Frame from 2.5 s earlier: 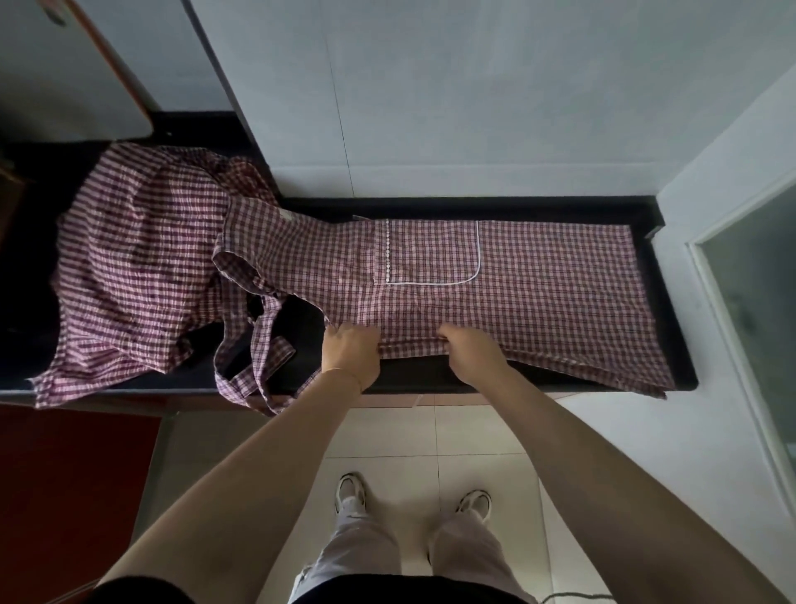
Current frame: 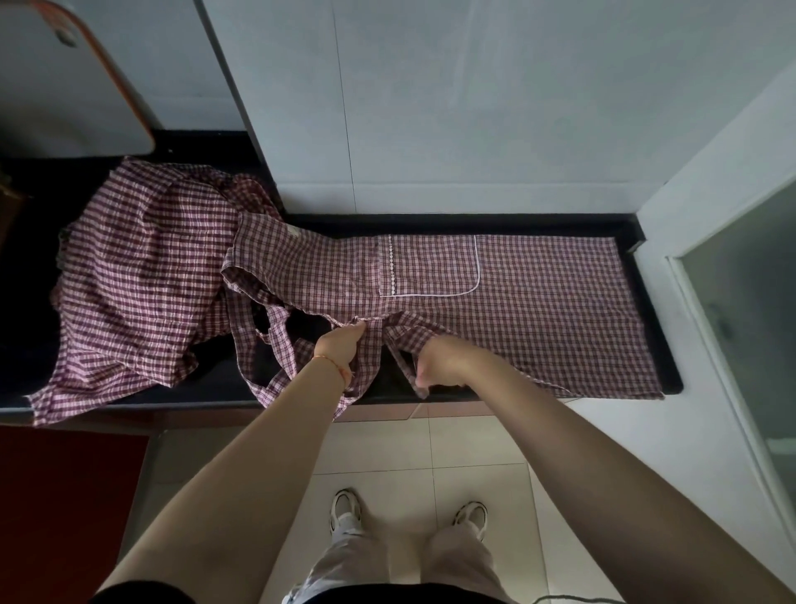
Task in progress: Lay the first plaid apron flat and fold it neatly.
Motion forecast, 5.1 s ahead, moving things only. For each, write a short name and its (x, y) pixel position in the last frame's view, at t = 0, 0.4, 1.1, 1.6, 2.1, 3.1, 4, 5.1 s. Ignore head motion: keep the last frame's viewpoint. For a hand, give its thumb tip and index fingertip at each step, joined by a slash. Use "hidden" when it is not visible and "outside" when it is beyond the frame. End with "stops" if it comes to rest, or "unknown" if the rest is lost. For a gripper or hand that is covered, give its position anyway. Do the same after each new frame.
red plaid apron with pocket: (442, 305) (440, 305) (440, 306) (437, 307) (436, 306) (440, 305) (440, 305) (430, 317)
left hand: (364, 324)/(362, 332) (371, 341)/(368, 341) (360, 352)/(366, 338) (357, 352)/(364, 352) (350, 340)/(364, 340) (368, 317)/(370, 325) (366, 334)/(369, 316) (381, 367)/(368, 363)
right hand: (420, 383)/(432, 383) (395, 376)/(409, 383) (447, 393)/(449, 393) (404, 363)/(395, 352) (378, 337)/(390, 345) (391, 348)/(394, 359) (396, 428)/(414, 448) (437, 379)/(436, 358)

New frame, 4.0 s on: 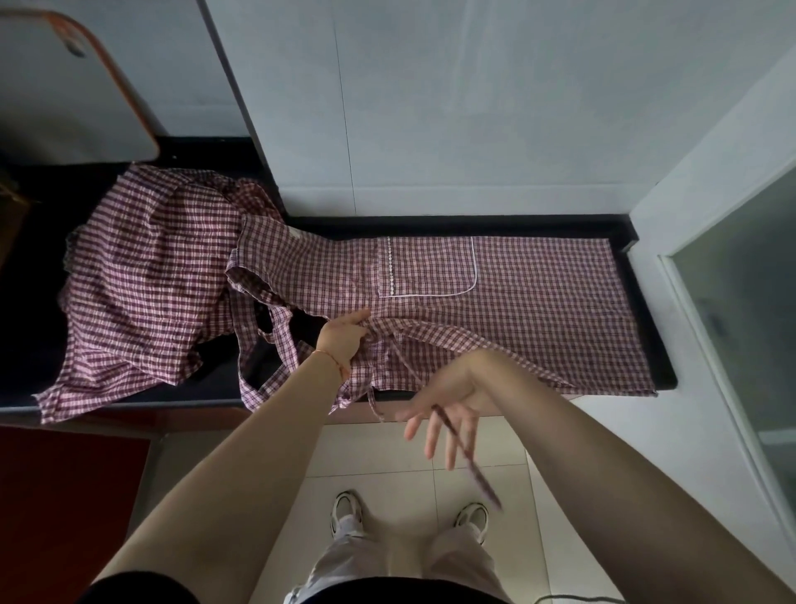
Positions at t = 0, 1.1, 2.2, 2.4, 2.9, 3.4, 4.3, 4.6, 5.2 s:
red plaid apron with pocket: (438, 303) (429, 315) (462, 307) (464, 304) (456, 277) (443, 282) (466, 300) (445, 289) (449, 281)
left hand: (367, 332)/(369, 315) (381, 364)/(368, 361) (459, 358)/(463, 350) (430, 351)/(424, 346) (425, 250)/(422, 257) (420, 251)/(415, 259) (471, 254)/(466, 244) (515, 294)/(511, 260) (500, 278)/(496, 251)
right hand: (397, 421)/(414, 441) (437, 375)/(435, 355) (564, 359)/(547, 353) (585, 335)/(582, 338) (586, 257)/(588, 266) (559, 249)/(568, 252) (562, 261)/(564, 256) (607, 259)/(607, 258) (581, 289)/(579, 254)

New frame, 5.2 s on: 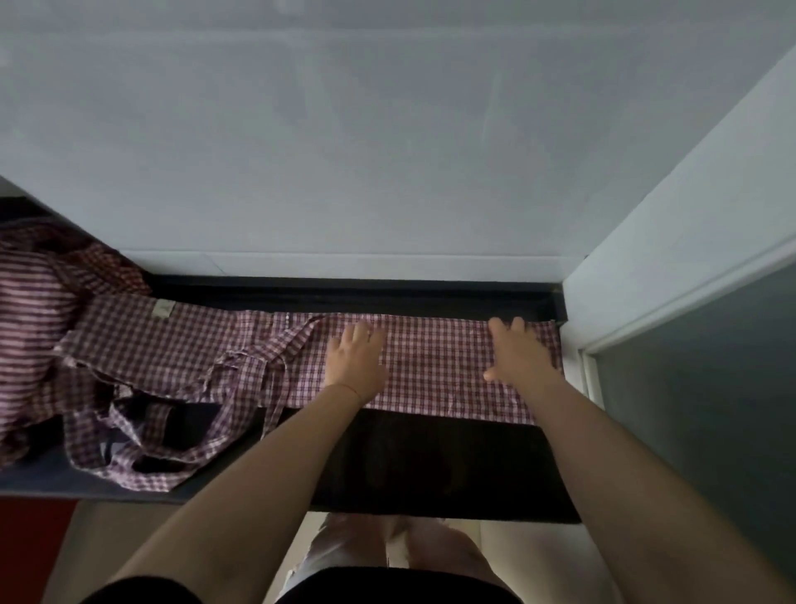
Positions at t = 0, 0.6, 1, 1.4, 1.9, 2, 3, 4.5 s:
red plaid apron with pocket: (317, 364) (298, 374) (289, 378) (280, 375) (272, 370) (274, 370) (294, 364) (330, 370)
left hand: (378, 364)/(381, 327) (229, 339)/(232, 354) (195, 357)/(196, 332) (257, 361)/(246, 329) (171, 337)/(178, 322) (210, 350)/(221, 304) (264, 386)/(283, 324) (326, 331)/(322, 351)
right hand: (486, 377)/(494, 329) (293, 343)/(318, 340) (256, 338)/(271, 350) (263, 362)/(261, 348) (262, 357)/(260, 347) (261, 358)/(262, 346) (303, 396)/(312, 323) (419, 342)/(419, 342)

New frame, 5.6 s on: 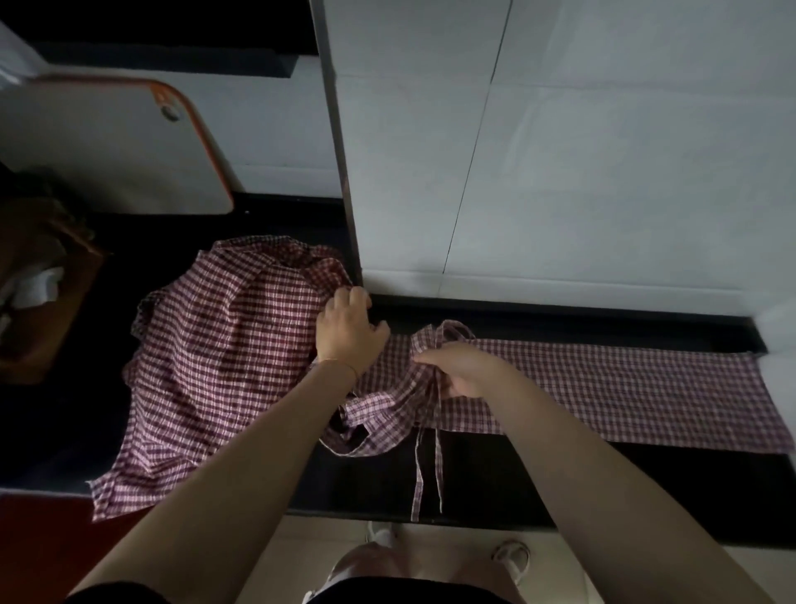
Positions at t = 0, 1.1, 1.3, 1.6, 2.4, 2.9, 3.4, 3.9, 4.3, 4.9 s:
red plaid apron with pocket: (522, 386) (507, 391) (505, 388) (507, 390) (524, 389) (528, 402) (539, 401) (526, 403) (549, 401) (555, 405)
left hand: (383, 320)/(366, 307) (399, 373)/(399, 340) (376, 355)/(381, 304) (399, 357)/(396, 312) (487, 400)/(485, 335) (486, 387)/(486, 343) (368, 357)/(349, 347) (393, 334)/(400, 358) (369, 352)/(337, 334) (398, 354)/(386, 363)
right hand: (410, 361)/(415, 363) (513, 328)/(515, 328) (510, 320)/(524, 280) (494, 360)/(496, 349) (604, 348)/(658, 327) (556, 385)/(581, 358) (423, 386)/(431, 381) (355, 375)/(380, 379) (428, 409)/(457, 377) (512, 417)/(530, 415)

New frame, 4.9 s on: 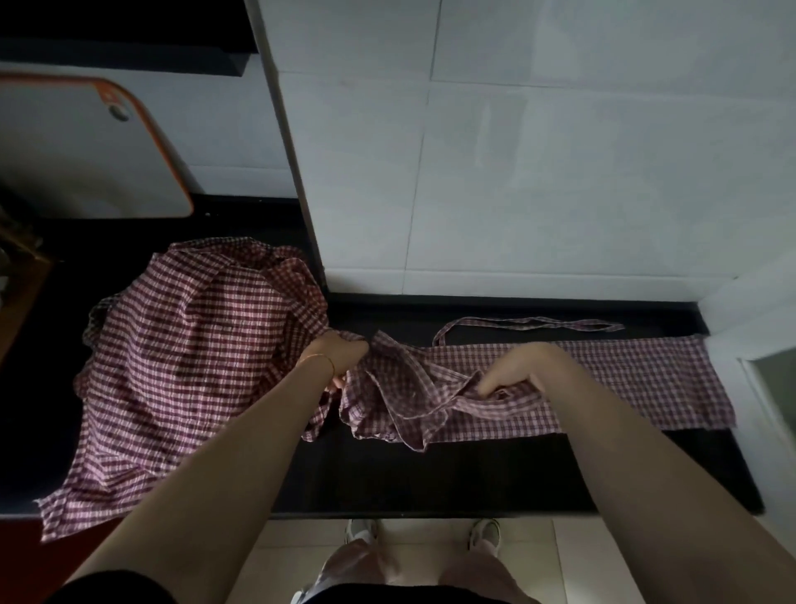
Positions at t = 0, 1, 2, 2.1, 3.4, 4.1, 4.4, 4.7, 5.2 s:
red plaid apron with pocket: (516, 392) (556, 388) (555, 386) (555, 386) (552, 388) (574, 389) (569, 391) (551, 388) (555, 382)
left hand: (364, 350)/(354, 360) (408, 362)/(372, 340) (425, 345)/(424, 337) (423, 345)/(425, 335) (426, 333)/(428, 326) (434, 390)/(411, 380) (415, 383)/(396, 359) (474, 383)/(448, 360) (495, 384)/(451, 351)
right hand: (475, 406)/(494, 403) (447, 357)/(459, 351) (434, 356)/(434, 351) (432, 360)/(428, 344) (447, 384)/(463, 351) (522, 384)/(529, 377) (516, 395)/(529, 392) (562, 379)/(544, 358) (597, 340)/(592, 340)

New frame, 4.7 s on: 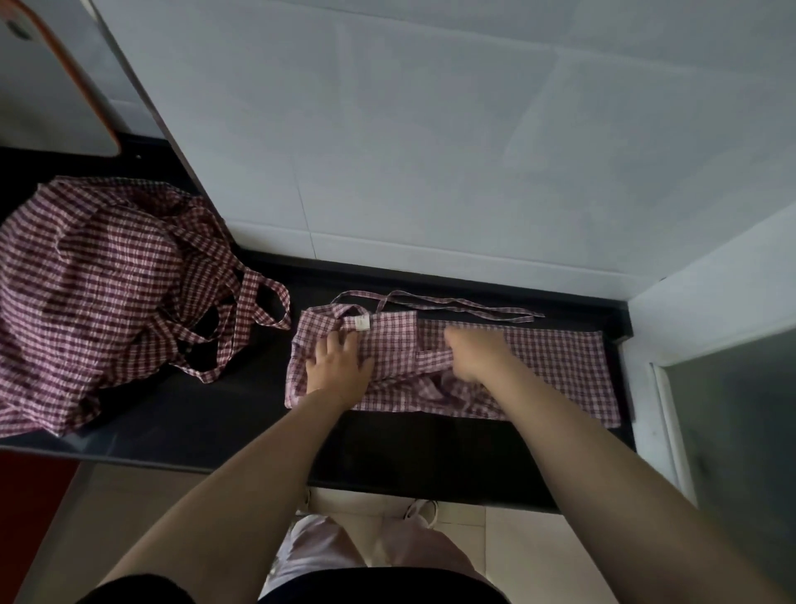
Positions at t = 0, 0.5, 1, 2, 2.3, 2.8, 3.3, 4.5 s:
left hand: (370, 357)/(352, 331) (392, 360)/(357, 322) (338, 366)/(338, 338) (327, 319)/(325, 309) (299, 301)/(304, 317) (348, 328)/(354, 309) (311, 305)/(331, 308) (343, 339)/(357, 302)
right hand: (458, 362)/(447, 339) (498, 326)/(496, 326) (537, 326)/(537, 320) (435, 330)/(438, 321) (454, 313)/(459, 328) (409, 354)/(412, 351) (401, 359)/(407, 359) (374, 299)/(379, 317)

